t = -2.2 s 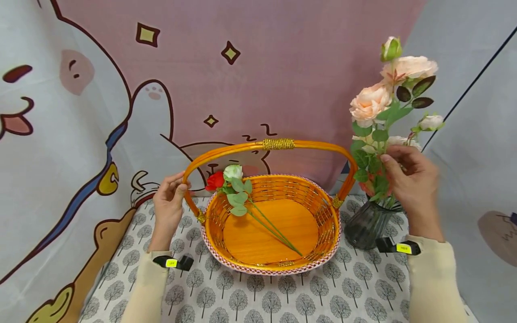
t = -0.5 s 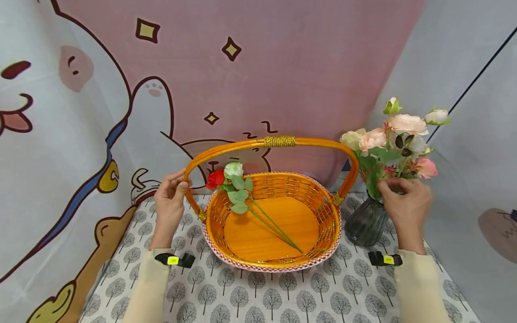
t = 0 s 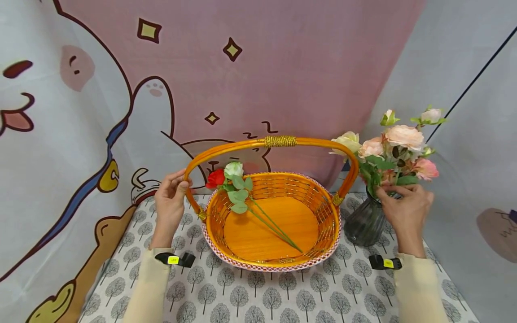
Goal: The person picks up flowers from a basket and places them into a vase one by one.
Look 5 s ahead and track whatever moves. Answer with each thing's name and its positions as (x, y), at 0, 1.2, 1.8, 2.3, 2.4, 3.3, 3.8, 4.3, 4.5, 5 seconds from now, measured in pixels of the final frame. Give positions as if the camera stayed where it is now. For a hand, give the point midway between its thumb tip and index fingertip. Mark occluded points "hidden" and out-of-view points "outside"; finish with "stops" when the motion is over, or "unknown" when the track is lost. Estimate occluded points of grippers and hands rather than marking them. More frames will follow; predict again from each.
right hand: (389, 188) (385, 191) (355, 199) (327, 200) (322, 200) (297, 201) (288, 202) (281, 205) (281, 206) (276, 207)

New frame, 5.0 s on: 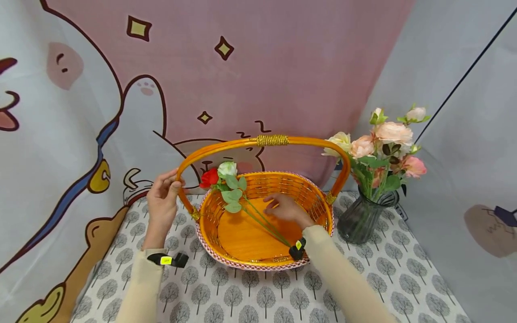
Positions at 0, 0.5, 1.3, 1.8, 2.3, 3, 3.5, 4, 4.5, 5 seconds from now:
pale green rose: (236, 188) (236, 188) (237, 187) (235, 184) (236, 181) (242, 179) (242, 182) (256, 180) (277, 189) (309, 186)
right hand: (270, 207) (263, 209) (263, 209) (262, 206) (265, 203) (275, 199) (280, 200) (294, 204) (318, 211) (344, 212)

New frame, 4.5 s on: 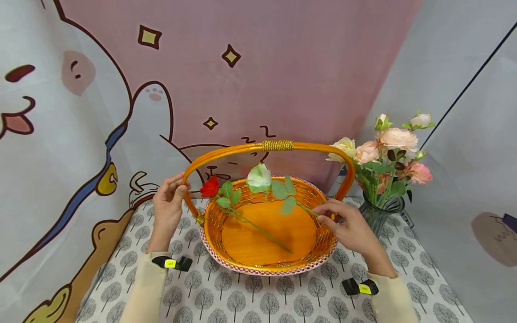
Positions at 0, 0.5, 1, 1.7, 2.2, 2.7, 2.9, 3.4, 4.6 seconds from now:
pale green rose: (283, 193) (313, 190) (352, 166) (374, 119) (381, 122) (375, 133) (381, 136) (388, 145) (401, 168)
right hand: (322, 215) (349, 216) (374, 201) (390, 163) (384, 159) (383, 170) (384, 172) (389, 180) (388, 198)

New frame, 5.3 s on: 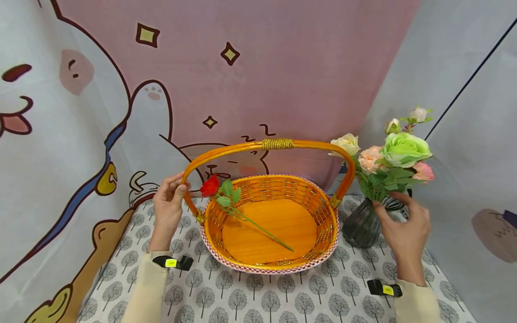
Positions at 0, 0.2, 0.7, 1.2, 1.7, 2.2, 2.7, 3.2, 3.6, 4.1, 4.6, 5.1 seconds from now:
right hand: (392, 198) (394, 200) (375, 205) (338, 208) (308, 211) (289, 209) (276, 207) (264, 210) (260, 214) (254, 220) (256, 220) (257, 216)

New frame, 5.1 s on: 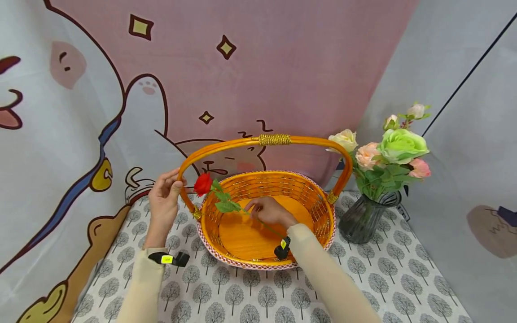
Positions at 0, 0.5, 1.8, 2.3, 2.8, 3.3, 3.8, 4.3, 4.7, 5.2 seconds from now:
red rose: (225, 202) (231, 193) (247, 187) (263, 190) (301, 182) (338, 159) (378, 120) (413, 99) (426, 94) (404, 111)
right hand: (254, 213) (259, 206) (285, 199) (303, 203) (338, 201) (367, 185) (385, 159) (402, 144) (409, 139) (401, 149)

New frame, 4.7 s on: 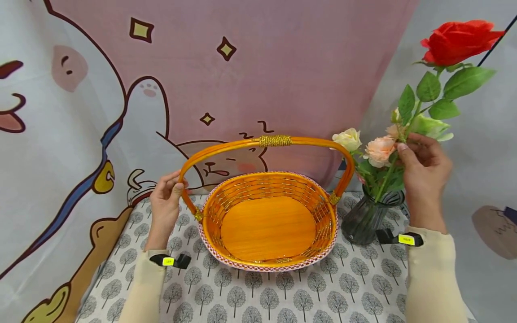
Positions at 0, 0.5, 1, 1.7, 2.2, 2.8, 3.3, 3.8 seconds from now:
red rose: (428, 93) (406, 111) (401, 128) (392, 150) (392, 157) (374, 165) (372, 176) (373, 180)
right hand: (411, 139) (404, 149) (400, 160) (394, 178) (394, 183) (389, 195) (389, 198) unknown

